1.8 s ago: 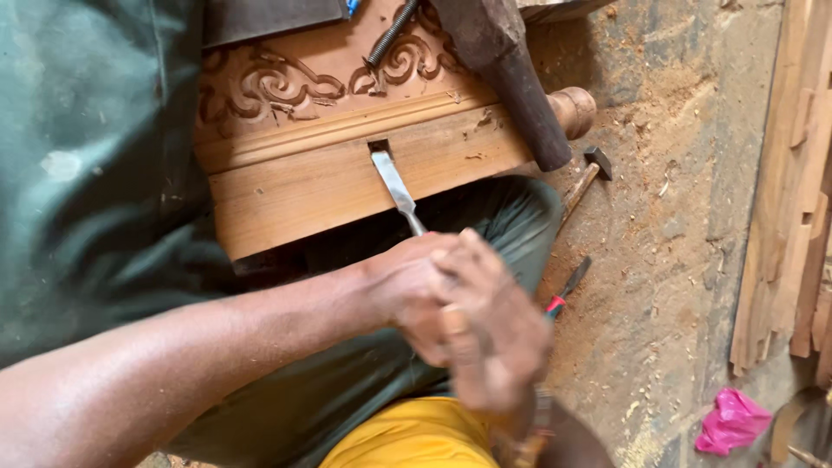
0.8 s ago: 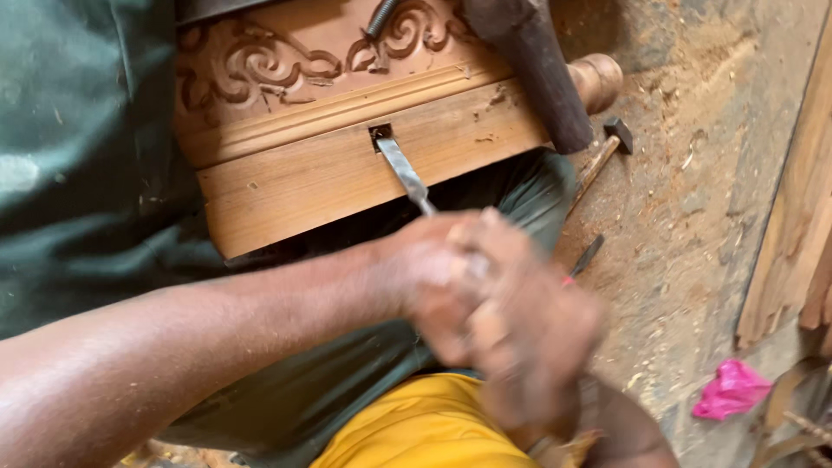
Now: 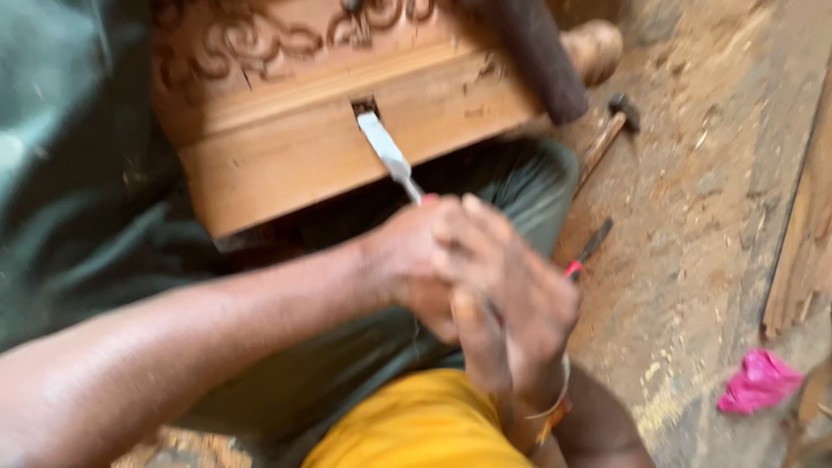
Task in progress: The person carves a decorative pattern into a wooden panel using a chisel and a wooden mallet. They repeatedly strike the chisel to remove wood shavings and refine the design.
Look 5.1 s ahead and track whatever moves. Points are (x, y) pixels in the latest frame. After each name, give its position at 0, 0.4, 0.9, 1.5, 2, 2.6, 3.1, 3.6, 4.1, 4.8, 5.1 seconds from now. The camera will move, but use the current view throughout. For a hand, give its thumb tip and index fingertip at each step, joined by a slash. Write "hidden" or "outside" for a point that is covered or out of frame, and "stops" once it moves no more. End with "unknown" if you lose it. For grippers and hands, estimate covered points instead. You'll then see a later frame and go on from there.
wide chisel with green and red handle: (424, 203) (415, 210) (435, 207) (413, 197) (419, 212) (411, 211) (399, 194) (380, 256) outside (242, 10) outside
left hand: (463, 312)/(459, 295) (455, 305)/(450, 287) (454, 306)/(452, 287) (454, 307)/(465, 293) (447, 314)/(445, 296) (437, 308)/(438, 285) (423, 274)/(422, 254) (460, 254)/(434, 232) outside/(217, 18) outside outside
right hand: (475, 285)/(452, 249) (442, 296)/(434, 274) (459, 344)/(444, 300) (459, 295)/(426, 258) (448, 299)/(426, 262) (431, 308)/(430, 274) (410, 280)/(409, 249) (425, 190)/(395, 160) (419, 124)/(415, 103) (416, 156)/(428, 136) (477, 124)/(482, 120)

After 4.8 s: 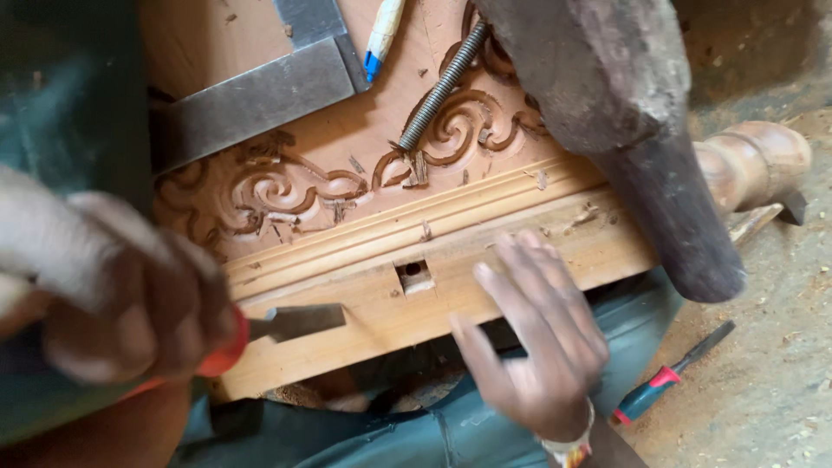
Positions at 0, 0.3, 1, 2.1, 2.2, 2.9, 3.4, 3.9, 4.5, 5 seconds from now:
wide chisel with green and red handle: (214, 335) hidden (583, 403) (689, 251) (719, 266) (520, 369) (568, 297) (512, 211) (527, 229) (562, 273)
dark wooden mallet: (624, 110) (624, 110) (624, 110) (624, 110) (624, 110) outside outside outside outside (757, 222)
right hand: (477, 317)/(496, 293) (565, 291)/(574, 284) unknown

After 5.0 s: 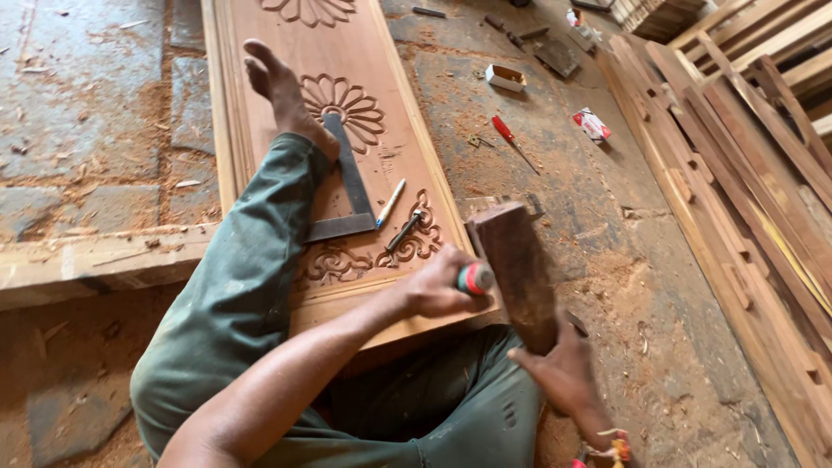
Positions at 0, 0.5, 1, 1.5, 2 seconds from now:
wide chisel with green and red handle: (455, 282) (336, 248) (295, 308) (334, 294) (313, 304)
dark wooden mallet: (523, 286) (495, 307) (494, 289) stops
left hand: (481, 296)/(476, 289) (380, 233)/(361, 245) (264, 299)/(258, 322) (287, 279)/(291, 306) (248, 279)/(273, 296)
right hand: (514, 354)/(539, 317) (480, 346)/(506, 323) (410, 317)/(412, 301) (428, 314)/(430, 302) (431, 312)/(434, 305)

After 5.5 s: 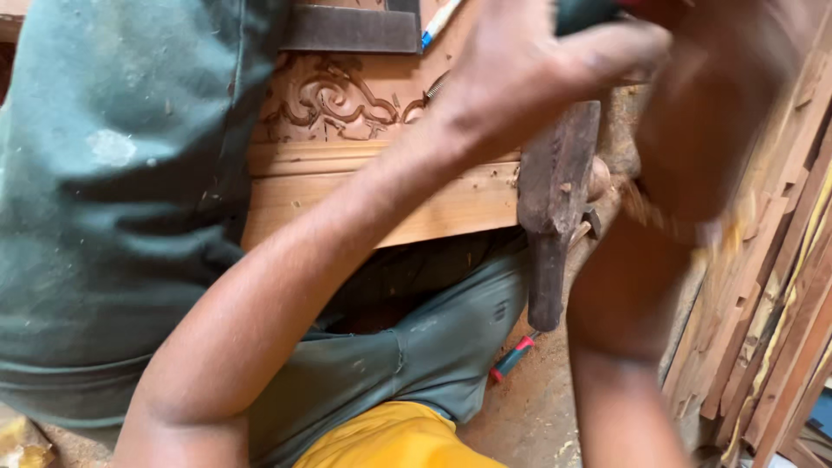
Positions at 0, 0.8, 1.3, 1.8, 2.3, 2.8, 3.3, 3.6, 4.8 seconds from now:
wide chisel with green and red handle: (559, 26) (576, 178) (545, 156) (556, 163) (531, 194) (565, 151) (561, 146) (557, 164) (524, 154)
dark wooden mallet: (555, 202) (815, 316) outside outside outside outside outside outside outside
left hand: (626, 49)/(617, 43) (664, 211)/(636, 182) (598, 213)/(593, 203) (635, 192)/(615, 176) (589, 220)/(587, 203) (609, 177)/(610, 171) (615, 168)/(627, 158) (622, 182)/(642, 172) (587, 145)/(582, 131)
right hand: (714, 36)/outside (650, 305)/(701, 291) (726, 342)/outside outside outside (741, 333)/outside (809, 391)/outside (819, 388)/outside (732, 300)/outside

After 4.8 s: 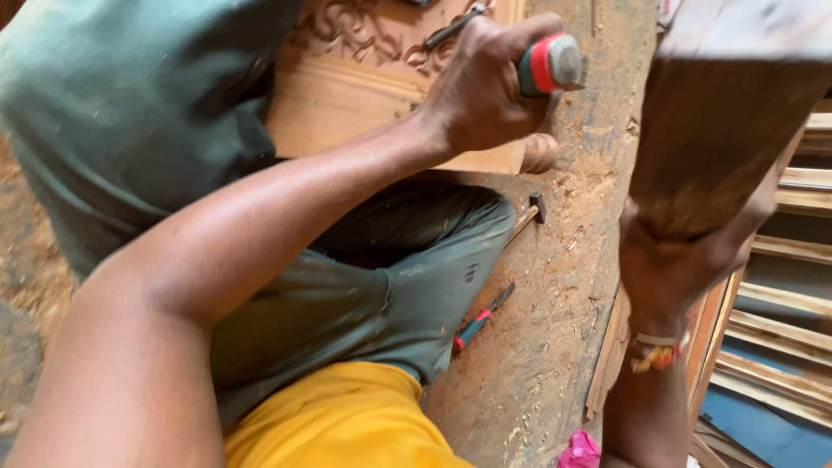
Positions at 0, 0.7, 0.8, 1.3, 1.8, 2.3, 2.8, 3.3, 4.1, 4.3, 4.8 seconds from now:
wide chisel with green and red handle: (514, 78) (533, 80) (526, 99) (535, 55) (529, 50) (528, 79) (507, 114) (506, 72) (337, 41) (280, 44) hidden
dark wooden mallet: (722, 137) (761, 295) (759, 289) (680, 204) (757, 284) (734, 241) (607, 178) (702, 247) (517, 142) (532, 132) (529, 133)
left hand: (561, 67)/(557, 58) (577, 92)/(580, 83) (570, 114)/(575, 101) (599, 74)/(588, 52) (612, 62)/(592, 33) (595, 89)/(573, 74) (547, 144)/(556, 124) (564, 84)/(545, 81) outside/(321, 13) (281, 15)/(287, 52) (198, 39)/(208, 76)
right hand: (655, 210)/(740, 186) (688, 271)/(828, 266) (681, 250)/(827, 241) (639, 237)/(747, 232) (694, 254)/(775, 248) (658, 231)/(733, 220) (596, 221)/(679, 212) (624, 234)/(702, 230) (496, 185)/(533, 171) (498, 168)/(535, 157) (452, 152)/(467, 146)

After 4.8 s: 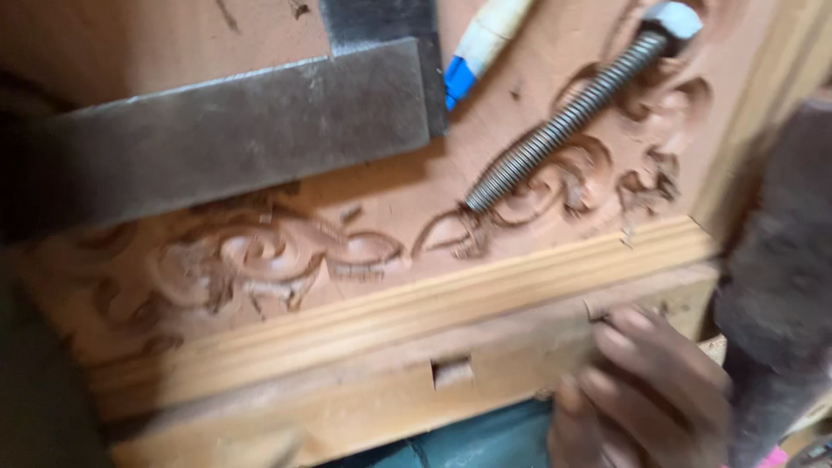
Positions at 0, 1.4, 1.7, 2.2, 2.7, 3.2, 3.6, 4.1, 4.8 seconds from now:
steel hex bolt: (578, 110) (511, 407) (506, 365) (492, 403) (479, 439) (451, 370) (451, 370) (451, 370) hidden
right hand: (562, 347)/(601, 344) (531, 464)/outside (508, 403)/(570, 436) (500, 420)/outside (512, 450)/outside (489, 384)/(495, 385) (474, 389)/(500, 366) (406, 411)/(442, 319) outside

